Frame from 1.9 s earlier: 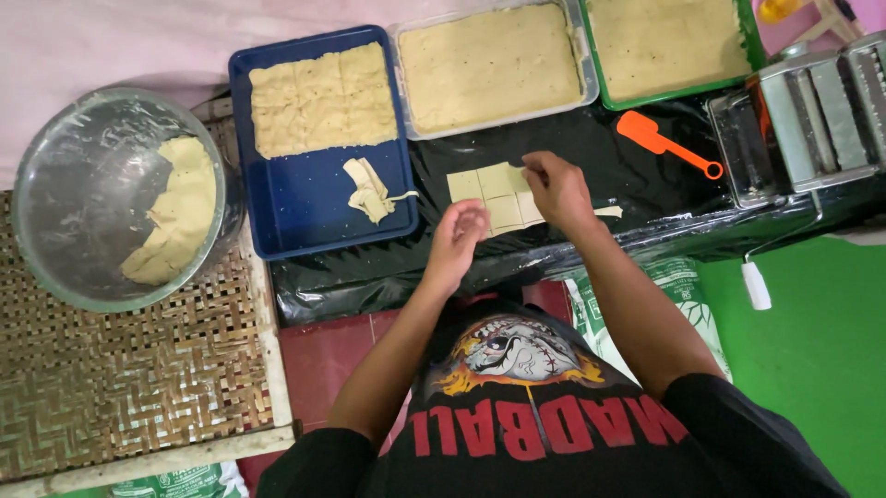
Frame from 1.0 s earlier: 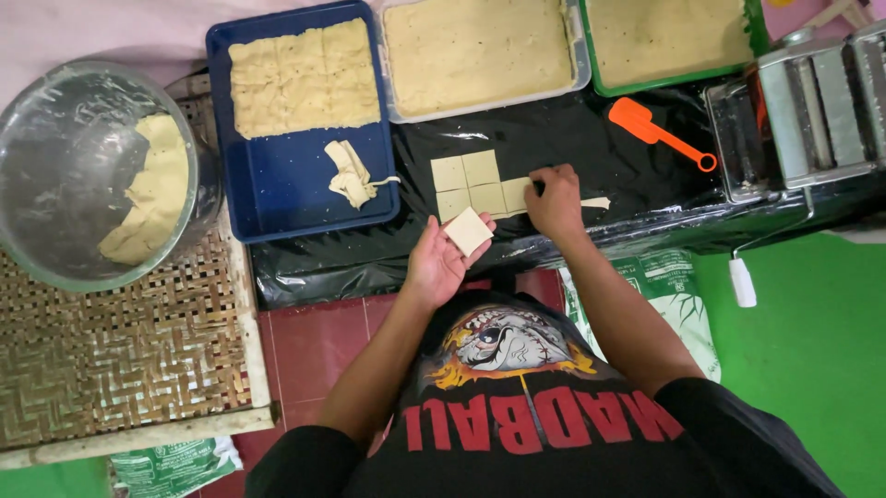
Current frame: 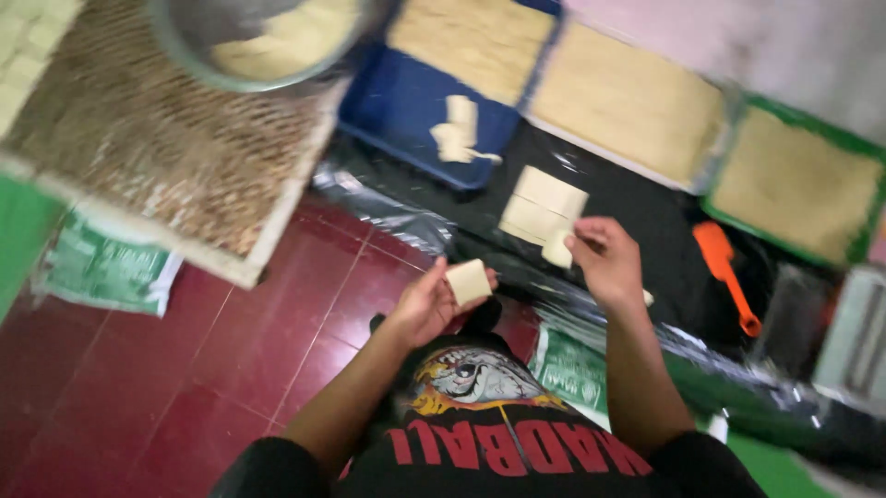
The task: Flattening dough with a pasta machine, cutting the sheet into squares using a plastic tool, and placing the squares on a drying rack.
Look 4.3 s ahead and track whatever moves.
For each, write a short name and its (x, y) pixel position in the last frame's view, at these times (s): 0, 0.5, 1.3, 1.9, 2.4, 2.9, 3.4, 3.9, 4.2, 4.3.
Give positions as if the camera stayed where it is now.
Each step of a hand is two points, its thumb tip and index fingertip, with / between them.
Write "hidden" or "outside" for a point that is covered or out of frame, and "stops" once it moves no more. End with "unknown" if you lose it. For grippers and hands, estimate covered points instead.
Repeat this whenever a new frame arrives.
pale dough square: (468, 281) (280, 352) (50, 318) outside outside outside (13, 212) (34, 193) (23, 187) (23, 187)
pale dough square: (558, 249) (360, 266) (93, 182) (34, 199) outside stops
left hand: (439, 255)/(481, 264) (296, 319)/(347, 300) (114, 314)/(168, 286) (79, 277)/(129, 253) (80, 253)/(128, 238) (105, 233)/(142, 218) (72, 257)/(108, 242) (72, 260)/(110, 248) (108, 255)/(144, 247) (128, 256)/(164, 252)
right hand: (569, 238)/(579, 227) (392, 231)/(386, 219) (151, 165)/(143, 150) (126, 186)/(117, 173) (126, 193)/(129, 180) (139, 234)/(145, 231) (145, 204)/(158, 202) (151, 183)/(159, 176) (163, 179)/(160, 165) (197, 195)/(201, 181)

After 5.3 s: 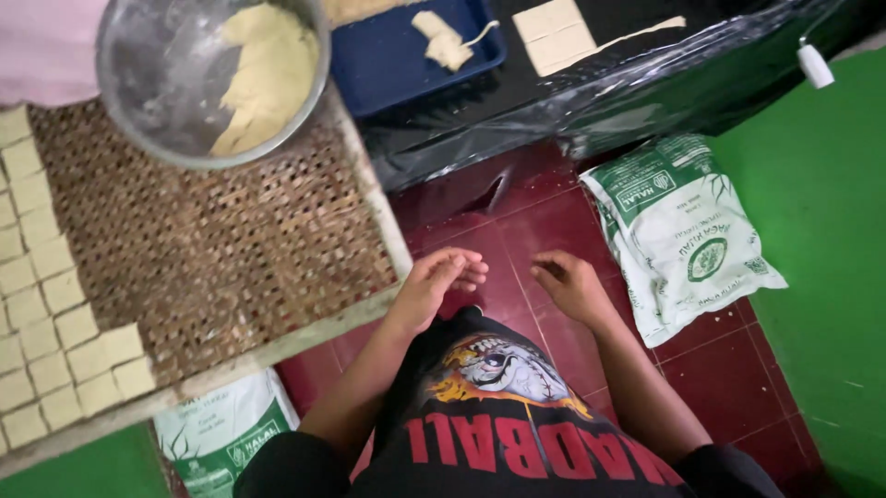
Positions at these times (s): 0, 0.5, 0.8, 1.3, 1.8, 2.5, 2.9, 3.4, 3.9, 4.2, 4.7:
pale dough square: (562, 14) (562, 14) (562, 14) (562, 14) (502, 91) (490, 145) (488, 159) (456, 213) (349, 400) outside outside
pale dough square: (576, 43) (576, 43) (576, 43) (576, 43) (576, 43) (576, 43) (576, 43) (505, 170) (446, 250) (347, 373) (201, 483)
left hand: (459, 258)/(477, 259) (482, 228)/(499, 231) (487, 216)/(503, 219) (483, 187)/(502, 189) (482, 164)/(494, 159) (452, 162)/(508, 158) (444, 175)/(495, 169) (422, 210)/(466, 196) (397, 276)/(440, 246) (351, 344)/(389, 304) (297, 469)/(310, 418)
right hand: (534, 272)/(535, 259) (573, 169)/(577, 157) (574, 97)/(574, 79) (545, 105)/(553, 84) (525, 115)/(526, 110) (559, 135)/(560, 120) (543, 149)/(549, 140) (519, 167)/(523, 157) (486, 180)/(479, 170) (411, 238)/(400, 229) (272, 347)/(249, 336)

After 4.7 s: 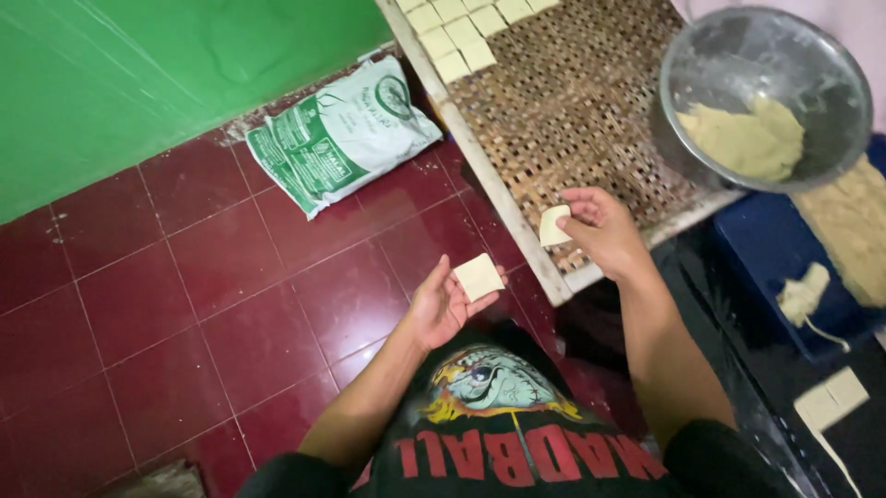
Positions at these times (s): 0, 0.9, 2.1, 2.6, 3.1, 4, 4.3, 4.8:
pale dough square: (478, 277) (393, 28) (429, 15) outside (469, 2) (543, 10) stops
pale dough square: (555, 225) outside (501, 7) stops
left hand: (444, 254)/(491, 260) (386, 68)/(424, 81) (435, 65)/(459, 86) (423, 56)/(448, 84) (401, 61)/(427, 85) (491, 161)/(499, 194) (531, 257)/(526, 281) (589, 313)/(580, 332)
right hand: (560, 220)/(565, 196) (447, 39)/(448, 21) (450, 84)/(452, 83) (493, 57)/(495, 65) (485, 57)/(489, 59) (498, 228)/(507, 223) (523, 301)/(532, 296) (584, 361)/(592, 362)

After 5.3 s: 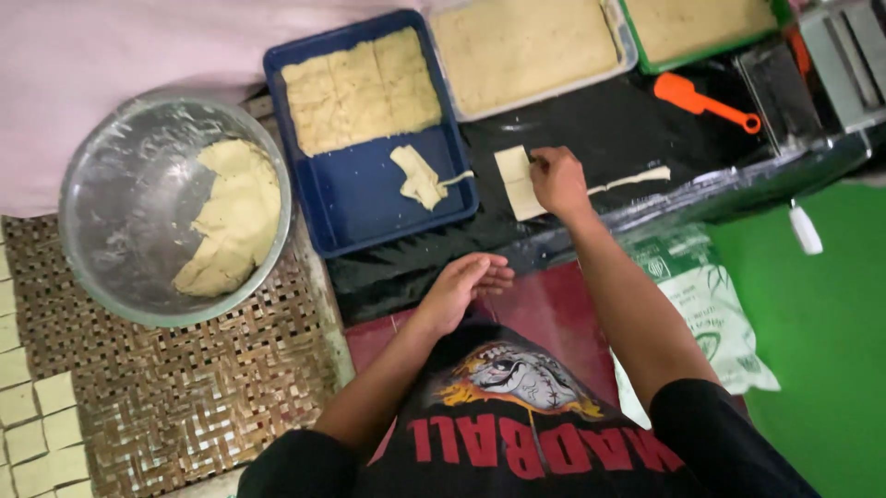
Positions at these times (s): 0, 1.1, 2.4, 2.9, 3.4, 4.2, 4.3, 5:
pale dough square: (512, 163) (469, 195) (452, 267) (448, 283) (416, 390) outside outside outside
pale dough square: (523, 198) (523, 198) (507, 209) (496, 213) (451, 300) (288, 385) (272, 395) (168, 375)
left hand: (483, 260)/(502, 264) (449, 234)/(457, 219) (418, 249)/(463, 240) (412, 264)/(456, 250) (384, 383)/(412, 339) outside/(293, 452) outside/(284, 456) (159, 497)/(187, 457)
right hand: (533, 164)/(532, 152) (484, 188)/(486, 178) (518, 194)/(525, 186) (506, 189)/(505, 170) (454, 263)/(440, 255) (283, 364)/(270, 352) (272, 381)/(257, 367) (192, 365)/(176, 361)

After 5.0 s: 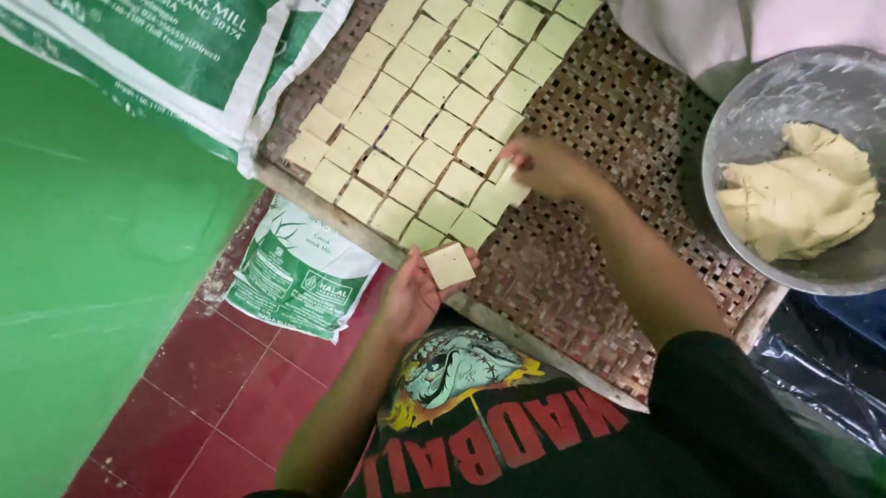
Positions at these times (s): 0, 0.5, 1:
pale dough square: (448, 266) (448, 255) (480, 245)
pale dough square: (504, 172) (538, 161) (550, 157)
left hand: (414, 245)/(459, 245) (418, 229)/(460, 238) (454, 219)/(490, 228)
right hand: (511, 183)/(498, 163) (541, 155)/(535, 134) (517, 228)/(509, 229)

